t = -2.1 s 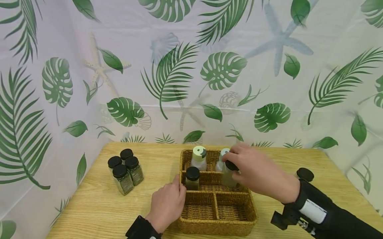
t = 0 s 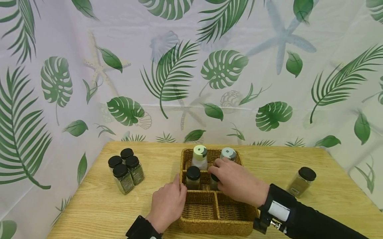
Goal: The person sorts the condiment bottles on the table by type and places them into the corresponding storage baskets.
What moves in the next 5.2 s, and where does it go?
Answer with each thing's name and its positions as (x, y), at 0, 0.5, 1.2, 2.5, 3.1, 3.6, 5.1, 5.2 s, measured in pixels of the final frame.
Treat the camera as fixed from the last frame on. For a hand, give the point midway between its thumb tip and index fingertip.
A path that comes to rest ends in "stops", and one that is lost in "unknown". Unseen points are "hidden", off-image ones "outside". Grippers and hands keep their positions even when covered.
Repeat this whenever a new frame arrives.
black-lidded jar of brown spice: (302, 182) (302, 182) (302, 182) (302, 182) (302, 183) (301, 184) (271, 173) (267, 173)
right hand: (218, 173) (217, 171) (241, 168) (287, 165) (295, 168) (296, 170) (268, 160) (265, 159)

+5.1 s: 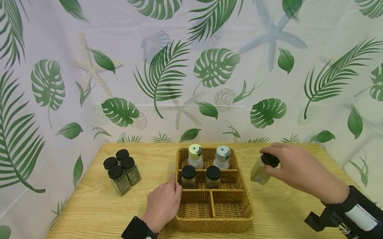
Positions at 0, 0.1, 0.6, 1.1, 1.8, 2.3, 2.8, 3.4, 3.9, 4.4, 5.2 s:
black-lidded jar of brown spice: (263, 169) (259, 169) (242, 168) (234, 174) (232, 178) stops
left hand: (185, 172) (185, 172) (185, 172) (185, 172) (185, 173) (185, 173) (185, 173) (185, 172) (185, 173) (185, 173) (175, 165)
right hand: (262, 156) (259, 155) (242, 156) (234, 163) (232, 168) (231, 170) (230, 168) (242, 156) (238, 157) stops

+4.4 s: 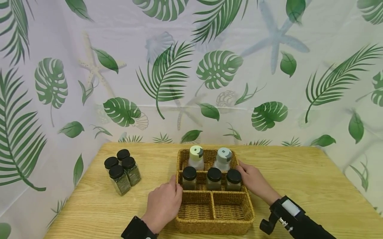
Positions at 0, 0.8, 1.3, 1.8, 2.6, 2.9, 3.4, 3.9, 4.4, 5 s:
black-lidded jar of green herbs: (132, 171) (132, 171) (132, 171) (132, 171) (137, 172) (138, 173) (143, 167) (154, 166) (175, 167) (216, 180)
left hand: (186, 174) (176, 166) (154, 156) (142, 159) (144, 161) (144, 162) (149, 155) (161, 152) (181, 153) (220, 167)

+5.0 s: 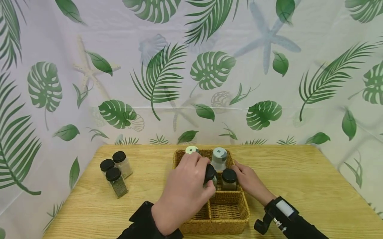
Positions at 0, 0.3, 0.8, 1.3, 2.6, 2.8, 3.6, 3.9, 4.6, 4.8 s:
black-lidded jar of green herbs: (211, 179) (225, 184) (235, 194) (239, 203) (241, 205) (236, 206) stops
left hand: (214, 166) (227, 174) (237, 183) (241, 192) (245, 192) (238, 187) (177, 165) (157, 165) (129, 165) (128, 166)

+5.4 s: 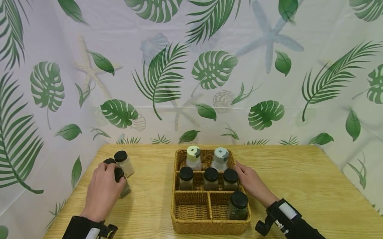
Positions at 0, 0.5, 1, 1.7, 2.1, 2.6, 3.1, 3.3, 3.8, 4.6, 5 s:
black-lidded jar of green herbs: (123, 184) (126, 183) (135, 176) (163, 175) (186, 180) (210, 187) (223, 192) (224, 195) (225, 202) stops
left hand: (132, 168) (135, 167) (144, 161) (171, 159) (194, 163) (216, 170) (229, 179) (230, 182) (229, 190) (230, 193) (229, 193)

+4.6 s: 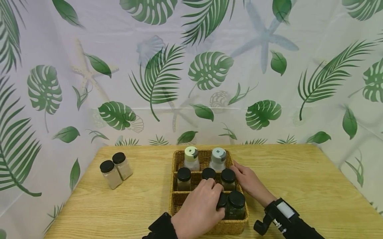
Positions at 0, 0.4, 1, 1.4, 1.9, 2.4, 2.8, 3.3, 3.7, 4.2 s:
left hand: (227, 193) (226, 193) (219, 186) (188, 164) (154, 152) (142, 151) (136, 152) (134, 154) (135, 155) (137, 156)

